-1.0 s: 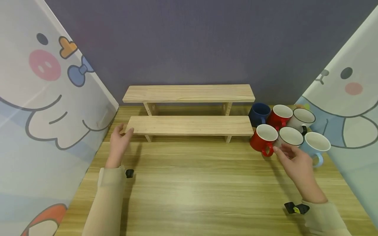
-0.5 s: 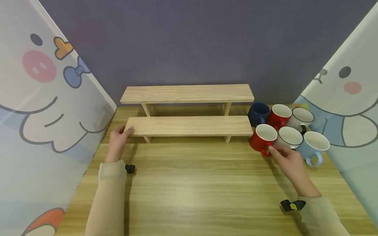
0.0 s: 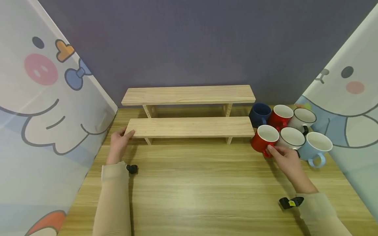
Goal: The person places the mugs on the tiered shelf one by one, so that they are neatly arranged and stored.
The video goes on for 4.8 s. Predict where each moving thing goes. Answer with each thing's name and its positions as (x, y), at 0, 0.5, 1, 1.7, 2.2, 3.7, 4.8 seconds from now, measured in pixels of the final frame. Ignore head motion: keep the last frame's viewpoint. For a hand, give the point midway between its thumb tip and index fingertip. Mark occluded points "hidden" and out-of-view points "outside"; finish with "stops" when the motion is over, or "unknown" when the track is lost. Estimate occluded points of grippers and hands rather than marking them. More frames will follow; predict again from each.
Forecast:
red mug with white interior: (265, 139) (265, 139) (265, 139) (271, 132) (260, 115) (229, 82) (229, 82)
right hand: (272, 149) (271, 148) (273, 150) (279, 146) (267, 128) (231, 83) (250, 87)

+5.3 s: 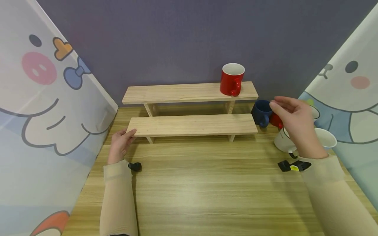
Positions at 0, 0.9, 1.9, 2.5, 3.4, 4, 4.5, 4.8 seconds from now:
white mug with black rim and handle: (286, 140) (286, 140) (286, 140) (294, 138) (289, 131) (264, 123) (232, 117) (218, 112)
right hand: (277, 100) (309, 134) (304, 153) (301, 152) (300, 145) (276, 136) (243, 128) (227, 121)

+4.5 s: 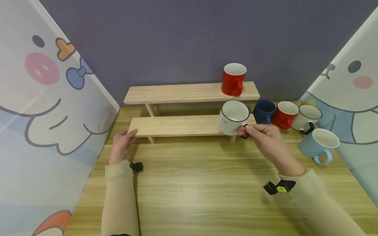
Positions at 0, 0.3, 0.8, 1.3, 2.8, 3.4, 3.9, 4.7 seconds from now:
white mug with black rim and handle: (234, 117) (220, 112) (203, 99) (199, 81) (194, 80) stops
right hand: (245, 128) (228, 121) (207, 106) (197, 88) (188, 85) (204, 87) (227, 89) (282, 101)

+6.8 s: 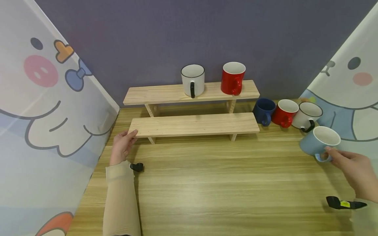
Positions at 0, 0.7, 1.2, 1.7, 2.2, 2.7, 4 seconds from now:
light blue mug: (320, 142) (319, 141) (317, 142) (311, 135) (284, 127) (253, 126) (168, 116)
right hand: (337, 155) (328, 154) (327, 154) (323, 148) (298, 141) (267, 137) (175, 124)

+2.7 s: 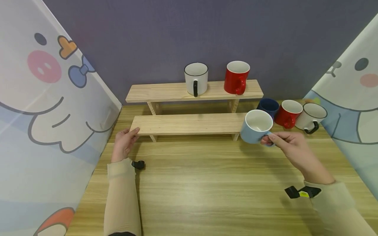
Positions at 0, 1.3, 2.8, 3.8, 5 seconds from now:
light blue mug: (256, 127) (172, 115) (155, 80) stops
right hand: (270, 138) (177, 123) (148, 84) (149, 90) (192, 102)

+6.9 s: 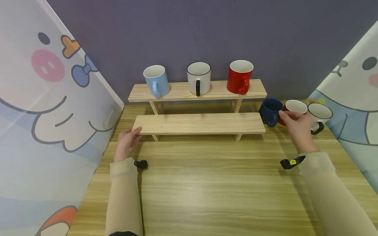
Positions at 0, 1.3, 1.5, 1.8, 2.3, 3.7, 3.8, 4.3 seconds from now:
dark blue mug: (270, 111) (270, 110) (271, 110) (271, 110) (275, 105) (265, 110) (261, 111) (245, 116)
right hand: (286, 112) (275, 116) (275, 116) (276, 117) (281, 111) (272, 120) (267, 121) (250, 125)

